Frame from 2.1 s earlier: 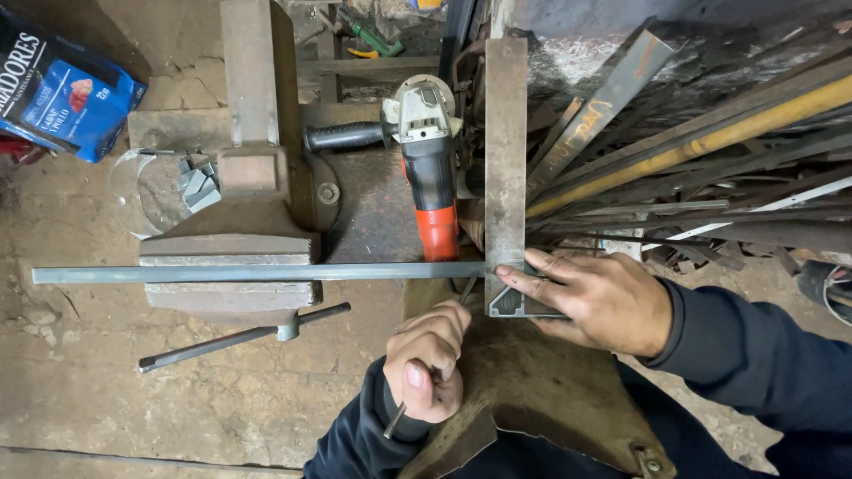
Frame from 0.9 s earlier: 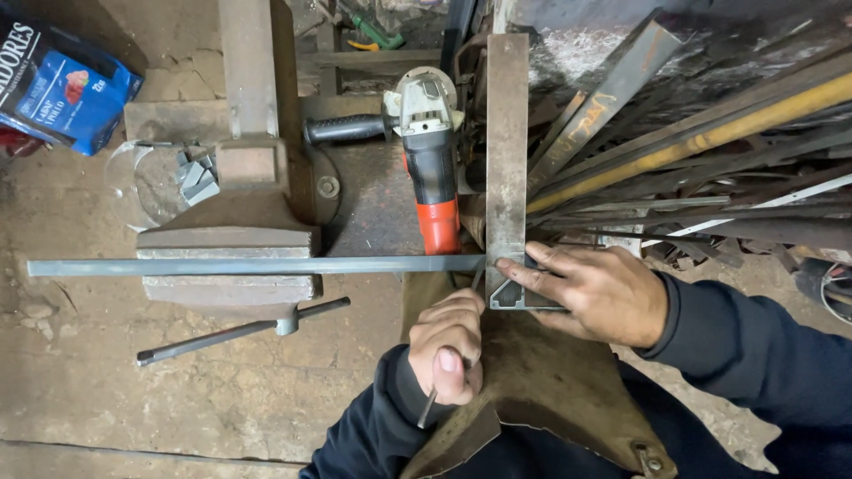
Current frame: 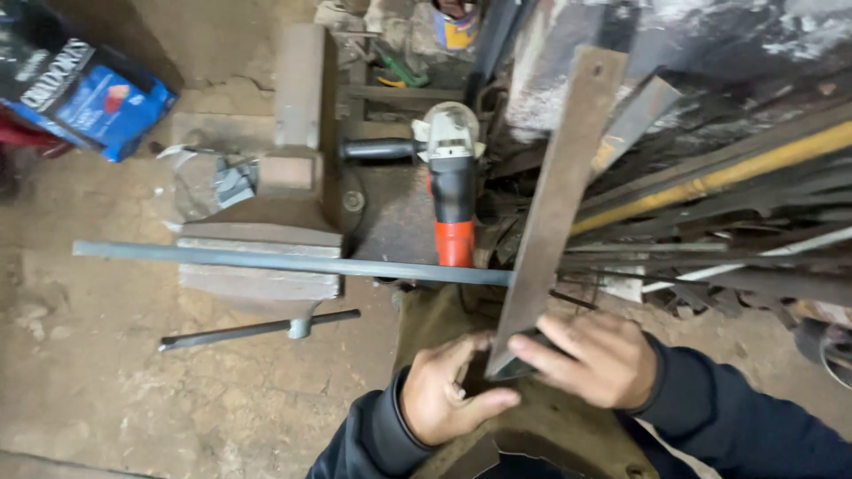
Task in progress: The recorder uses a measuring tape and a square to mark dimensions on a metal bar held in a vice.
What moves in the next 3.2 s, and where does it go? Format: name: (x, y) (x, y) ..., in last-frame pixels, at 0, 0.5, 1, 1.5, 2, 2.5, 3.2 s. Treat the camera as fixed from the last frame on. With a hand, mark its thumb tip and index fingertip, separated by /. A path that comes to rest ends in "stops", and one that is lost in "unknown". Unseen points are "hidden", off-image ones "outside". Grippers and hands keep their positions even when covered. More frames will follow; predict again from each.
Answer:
steel try square: (546, 239) outside (135, 241) (109, 234) (140, 195) (197, 161) (254, 149)
thin metal scriber: (459, 386) outside (105, 323) (73, 320) (79, 266) (126, 227) hidden
clear safety glasses: (180, 190) (180, 190) (180, 190) (180, 190) (120, 197) (195, 323) (198, 400)
left hand: (512, 386)/(492, 349) outside (106, 294)/(121, 297) (75, 289)/(91, 295) (93, 240)/(103, 244) (142, 211)/(138, 188) (154, 366)/(188, 348)
right hand: (539, 369)/(521, 337) (346, 431)/(318, 412) (169, 435)/(164, 415) (140, 317)/(145, 282) (99, 255)/(103, 245) (157, 374)/(160, 360) (188, 477)/(184, 454)

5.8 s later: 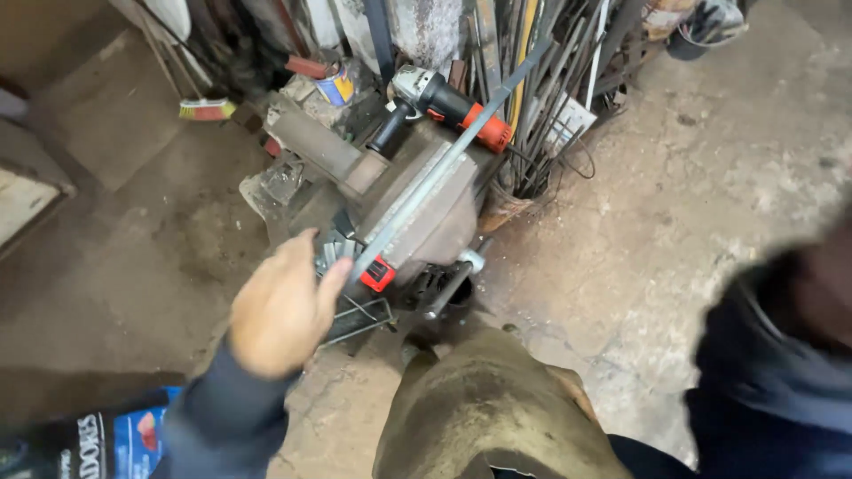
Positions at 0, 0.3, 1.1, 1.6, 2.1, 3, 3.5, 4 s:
long flat metal bar: (446, 162) (433, 162) (453, 128) (449, 150) (440, 179) (438, 186) (434, 178) (427, 182)
steel vice handle: (455, 282) (475, 278) (489, 266) (486, 287) (487, 277) (493, 281) (488, 245) (478, 246)
left hand: (347, 266)/(322, 243) (377, 231)/(371, 242) (383, 245)/(380, 264) (364, 274)/(362, 291) (354, 299)/(356, 305) (352, 302)/(355, 309) (348, 291)/(346, 306) (347, 287)/(332, 305)
right hand: (538, 251)/(552, 225) (410, 321)/(424, 316) (407, 334)/(431, 323) (516, 236)/(521, 219) (512, 237)/(522, 188) (493, 272)/(503, 255) (418, 328)/(431, 301) (432, 333)/(433, 310)

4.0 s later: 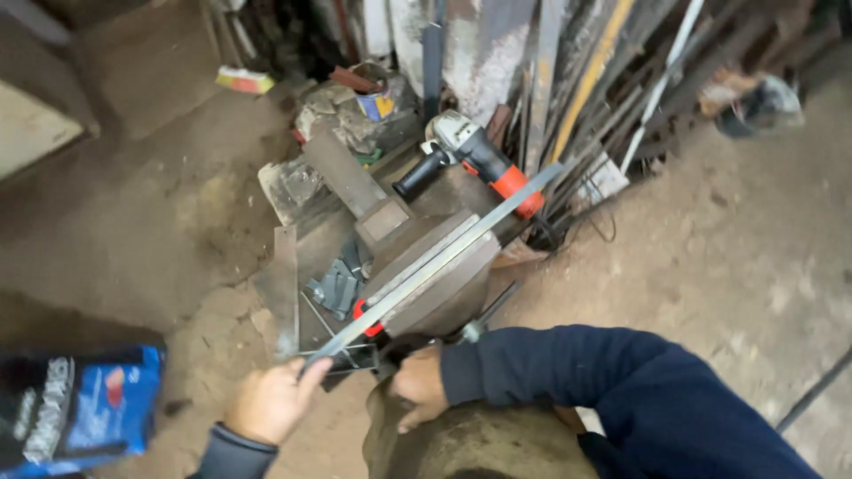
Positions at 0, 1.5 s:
long flat metal bar: (434, 263) (405, 265)
steel vice handle: (477, 323) (477, 303)
orange and black angle grinder: (485, 160) (505, 132)
left hand: (323, 364)/(305, 374) (520, 352)/(497, 349)
right hand: (405, 428)/(412, 396) (498, 146)/(488, 137)

